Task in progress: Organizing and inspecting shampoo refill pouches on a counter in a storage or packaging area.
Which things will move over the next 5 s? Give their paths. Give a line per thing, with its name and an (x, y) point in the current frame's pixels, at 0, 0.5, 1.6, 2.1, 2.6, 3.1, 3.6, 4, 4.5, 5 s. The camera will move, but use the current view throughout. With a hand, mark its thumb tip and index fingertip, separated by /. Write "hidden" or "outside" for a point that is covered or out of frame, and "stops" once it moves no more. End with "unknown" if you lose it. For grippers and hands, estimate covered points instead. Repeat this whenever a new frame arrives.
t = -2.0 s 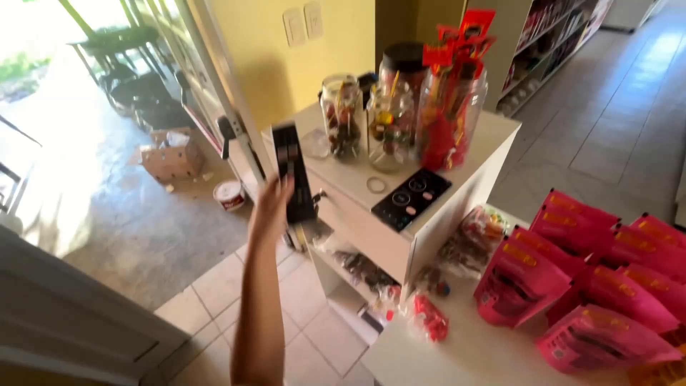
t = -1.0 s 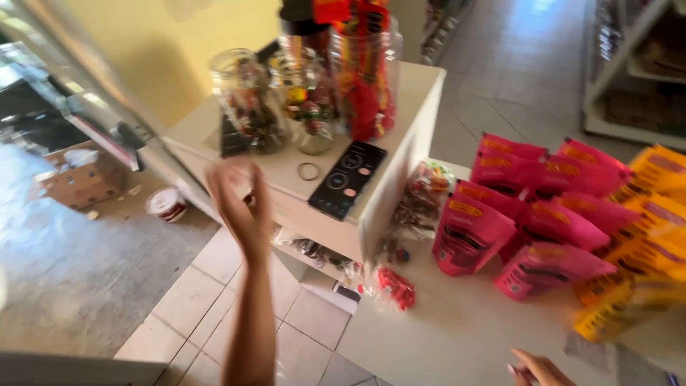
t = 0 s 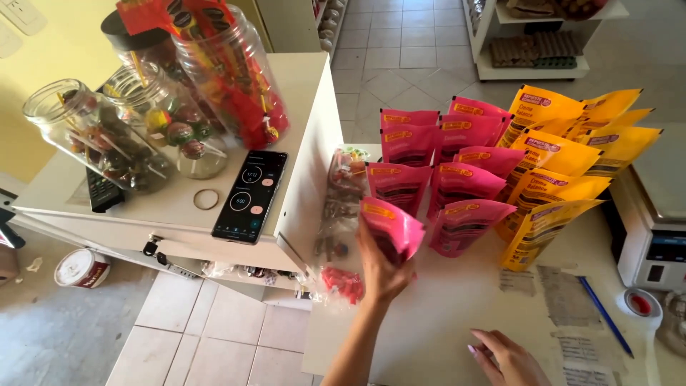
pink Sedal refill pouch: (390, 232) (426, 277) (445, 234) (446, 234) (448, 232) (437, 235) (419, 232) (429, 227) (436, 227) (434, 229)
left hand: (412, 252)/(358, 214) (404, 260)/(459, 231) (448, 326)/(407, 233) (448, 323)/(406, 233) (451, 321)/(407, 232) (427, 302)/(426, 241) (396, 270)/(417, 255) (401, 264)/(418, 238) stops
right hand: (474, 350)/(471, 333) (430, 340)/(422, 304) (488, 267)/(473, 296) (487, 266)/(472, 293) (488, 263)/(470, 290) (425, 301)/(460, 265) (426, 325)/(463, 255) (446, 307)/(467, 260) stops

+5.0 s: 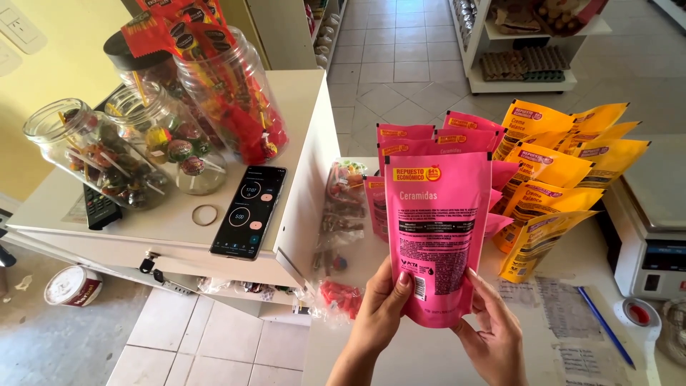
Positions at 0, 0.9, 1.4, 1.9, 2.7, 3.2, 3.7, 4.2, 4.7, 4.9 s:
pink Sedal refill pouch: (435, 239) (441, 240) (441, 241) (441, 241) (441, 241) (440, 242) (442, 220) (442, 212) (455, 260) (473, 325)
left hand: (408, 273)/(424, 248) (413, 273)/(430, 250) (413, 272)/(430, 249) (413, 273)/(430, 250) (412, 272)/(431, 252) (413, 273)/(430, 250) (415, 254)/(433, 233) (413, 246)/(427, 221) (409, 262)/(424, 271) (434, 309)/(437, 322)
right hand: (445, 320)/(468, 272) (449, 321)/(472, 272) (447, 322)/(471, 272) (449, 320)/(472, 273) (447, 320)/(472, 272) (446, 320)/(470, 271) (449, 300)/(473, 252) (449, 289)/(473, 240) (458, 303)/(483, 239) (450, 306)/(468, 263)

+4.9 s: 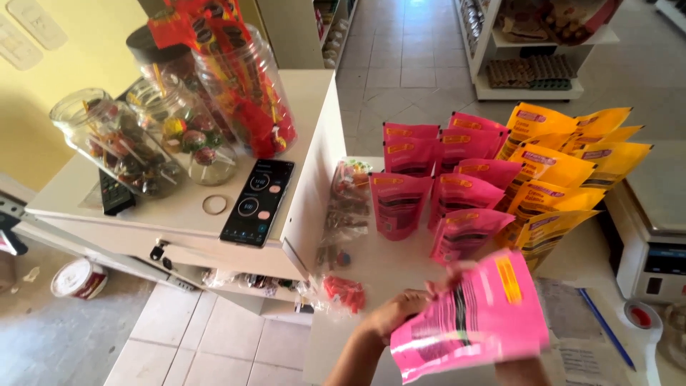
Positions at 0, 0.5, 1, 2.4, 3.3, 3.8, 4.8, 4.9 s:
pink Sedal refill pouch: (472, 317) (411, 312) (399, 327) stops
pink Sedal refill pouch: (399, 205) (399, 205) (399, 211) (466, 211) (457, 182) (455, 179) (460, 179) (461, 180)
left hand: (435, 305)/(437, 317) (380, 252)/(381, 241) (377, 181)/(378, 186) (405, 192)/(453, 193) (437, 258)/(437, 214) (437, 255)/(438, 212) stops
right hand: (450, 300)/(469, 259) (429, 309)/(436, 313) (441, 343)/(421, 294) (446, 272)/(450, 231) (456, 266)/(456, 222) (458, 266)/(457, 224) (464, 265)/(465, 218) (464, 265)/(465, 218)

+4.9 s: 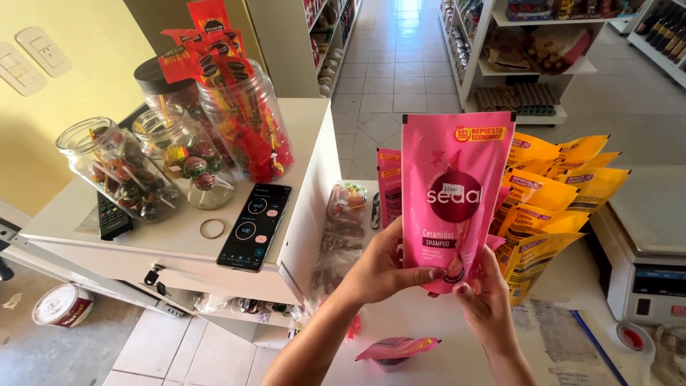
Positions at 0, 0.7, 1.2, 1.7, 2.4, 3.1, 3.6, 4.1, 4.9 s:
pink Sedal refill pouch: (453, 202) (437, 197) (406, 203) (427, 212) (430, 211) (429, 209) (430, 209) (430, 209) (431, 270)
left hand: (438, 275)/(435, 234) (445, 266)/(420, 209) (415, 273)/(434, 249) (402, 227)/(437, 219) (404, 222)/(441, 217) (402, 220)/(437, 213) (405, 219)/(440, 217) (404, 220)/(437, 215) (398, 246)/(428, 269)
right hand: (460, 284)/(459, 238) (451, 276)/(482, 246) (414, 310)/(438, 272) (442, 302)/(460, 265) (445, 297)/(460, 266) (446, 295)/(460, 263) (446, 294)/(461, 263) (445, 294)/(459, 264) (465, 238)/(464, 231)

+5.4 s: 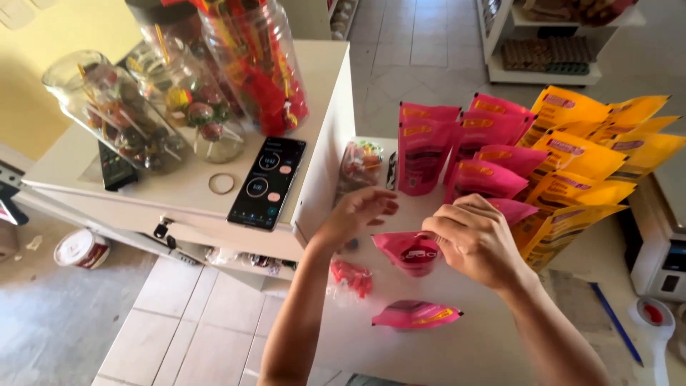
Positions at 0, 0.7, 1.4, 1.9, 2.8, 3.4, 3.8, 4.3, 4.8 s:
pink Sedal refill pouch: (411, 252) (404, 275) stops
pink Sedal refill pouch: (512, 212) (512, 212) (482, 212) (583, 214) outside outside outside outside outside
left hand: (386, 202)/(396, 196) (390, 211)/(401, 207) (462, 184)/(462, 199) (581, 119)/(597, 128) (630, 299)/(604, 236) (649, 276)/(621, 218) (655, 271)/(632, 212) (649, 275)/(630, 218) (558, 279)/(541, 214)
right hand: (424, 227)/(426, 232) (438, 263)/(438, 244) (505, 269)/(501, 265) (568, 279)/(500, 221) (632, 279)/(611, 228) (658, 262)/(637, 205) (659, 260)/(642, 203) (630, 258)/(632, 211) outside

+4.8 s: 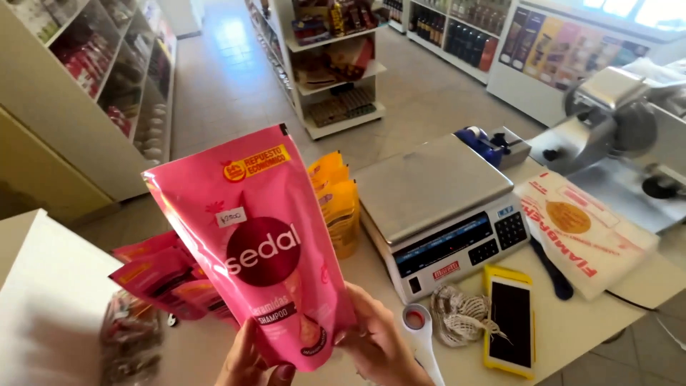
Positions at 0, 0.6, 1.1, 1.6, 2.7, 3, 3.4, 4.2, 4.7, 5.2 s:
pink Sedal refill pouch: (260, 252) (256, 257) (271, 245) (266, 239) (273, 237) (271, 237) (271, 235) (256, 249) (243, 279) (257, 272)
left hand: (290, 369)/(248, 317) (286, 369)/(246, 324) (283, 349)/(247, 313) (279, 347)/(237, 305) (289, 345)/(241, 301) (288, 345)/(241, 301) (288, 343)/(241, 300) (267, 345)/(239, 300) (230, 334)/(267, 309) (221, 332)/(268, 313)
right hand: (337, 338)/(319, 283) (329, 340)/(313, 287) (329, 317)/(324, 271) (323, 306)/(315, 261) (326, 305)/(318, 263) (325, 305)/(318, 262) (323, 305)/(317, 262) (303, 335)/(301, 283) outside/(268, 350) (287, 376)/(298, 283)

